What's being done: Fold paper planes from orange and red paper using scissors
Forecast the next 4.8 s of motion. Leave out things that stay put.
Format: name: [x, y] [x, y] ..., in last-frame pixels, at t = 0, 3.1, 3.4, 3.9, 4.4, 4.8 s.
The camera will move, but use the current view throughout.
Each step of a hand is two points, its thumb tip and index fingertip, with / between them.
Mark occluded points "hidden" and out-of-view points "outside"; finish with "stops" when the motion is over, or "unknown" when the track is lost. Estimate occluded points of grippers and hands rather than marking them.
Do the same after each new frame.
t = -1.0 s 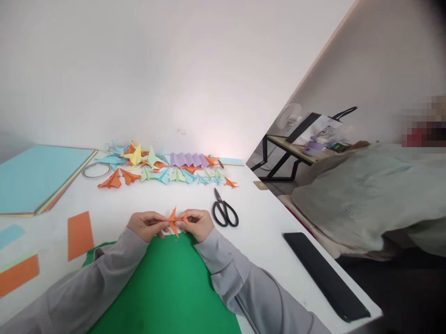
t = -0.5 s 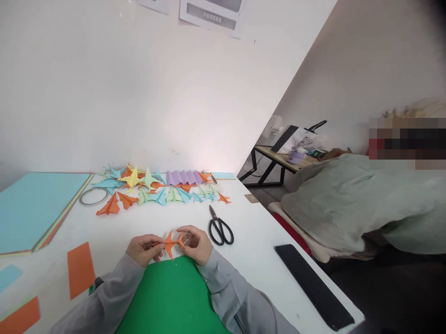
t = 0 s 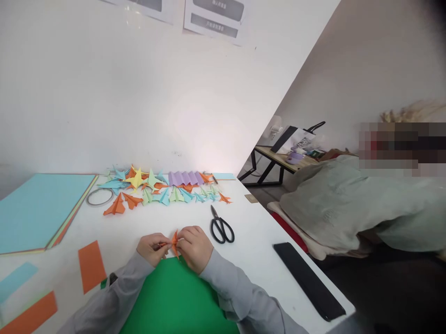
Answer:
small orange paper plane: [174, 243] [222, 188] stops
left hand: [171, 245]/[173, 247] [168, 242]/[172, 242] [167, 241]/[171, 242] [164, 247]/[169, 247] [109, 246]/[102, 247] [119, 255]/[123, 253]
right hand: [175, 245]/[176, 248] [224, 180]/[227, 178] [209, 199]/[213, 205] [176, 264]/[183, 270] stops

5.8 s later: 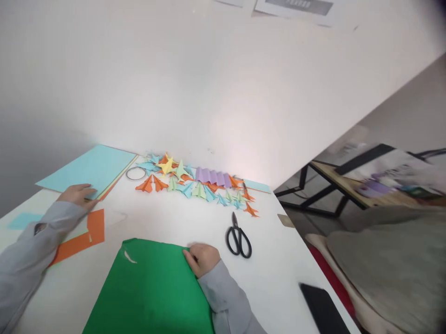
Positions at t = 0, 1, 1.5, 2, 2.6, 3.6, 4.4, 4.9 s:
left hand: [96, 196]/[94, 191] [97, 198]/[99, 190] [96, 197]/[99, 190] [102, 200]/[104, 189] [102, 194]/[105, 190] [101, 190]/[104, 187] [98, 185]/[104, 184] [98, 184]/[104, 183]
right hand: [186, 249]/[192, 261] [131, 223]/[137, 231] [109, 197]/[107, 199] [112, 196]/[109, 199] [110, 193]/[109, 195] [107, 189]/[107, 193] [111, 194]/[113, 191] [107, 198]/[109, 192]

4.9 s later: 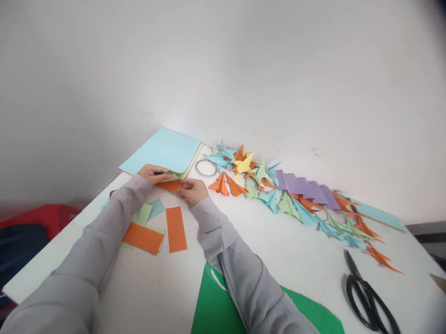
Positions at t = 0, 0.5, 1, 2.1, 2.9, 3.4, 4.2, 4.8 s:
left hand: [174, 176]/[173, 173] [173, 175]/[173, 173] [172, 184]/[171, 178] [172, 179]/[171, 178] [171, 174]/[165, 174] [166, 169]/[163, 168] [169, 180]/[172, 174] [166, 175]/[171, 174]

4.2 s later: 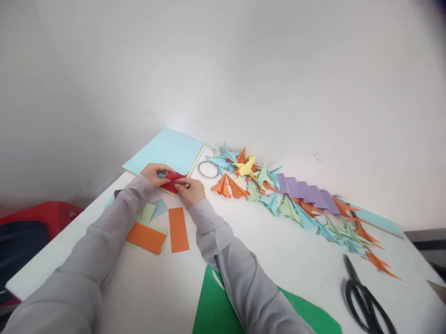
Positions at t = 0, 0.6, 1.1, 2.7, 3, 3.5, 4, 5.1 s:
red paper sheet: [173, 181] [172, 179] [172, 181] hidden outside outside outside [318, 303]
left hand: [172, 181]/[175, 174] [170, 175]/[174, 174] [171, 189]/[176, 176] [165, 173]/[170, 176] [165, 175]/[169, 178] [189, 193]/[185, 195] outside [252, 295]/[255, 297]

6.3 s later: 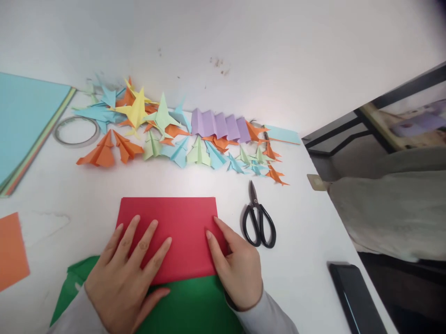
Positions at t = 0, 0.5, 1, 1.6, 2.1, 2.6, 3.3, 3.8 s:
red paper sheet: [169, 238] [171, 239] [173, 238] [171, 237] [170, 236] [171, 236] [177, 237] [182, 241]
left hand: [169, 278]/[173, 240] [171, 279]/[173, 239] [168, 275]/[175, 239] [170, 279]/[177, 239] [165, 273]/[178, 240] [167, 274]/[178, 239] [165, 270]/[177, 240] [169, 280]/[176, 239]
right hand: [213, 232]/[213, 216] [214, 214]/[213, 201] [216, 214]/[215, 199] [219, 216]/[218, 201] [219, 216]/[215, 201] [219, 216]/[217, 198] [218, 215]/[215, 201] [211, 221]/[215, 206]

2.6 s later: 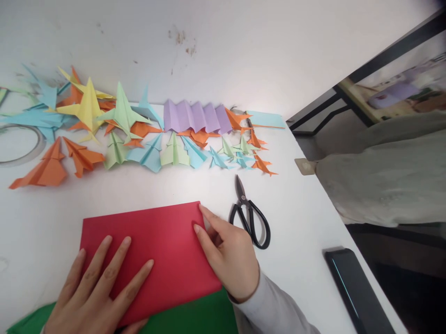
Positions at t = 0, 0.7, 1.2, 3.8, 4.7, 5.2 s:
red paper sheet: [145, 261] [154, 259] [163, 260] [155, 257] stops
left hand: [146, 306]/[154, 263] [145, 301]/[155, 262] [151, 311]/[152, 262] [126, 322]/[130, 259] outside/[121, 245] outside/[121, 246]
right hand: [201, 225]/[199, 204] [200, 225]/[198, 206] [194, 232]/[199, 211] unknown

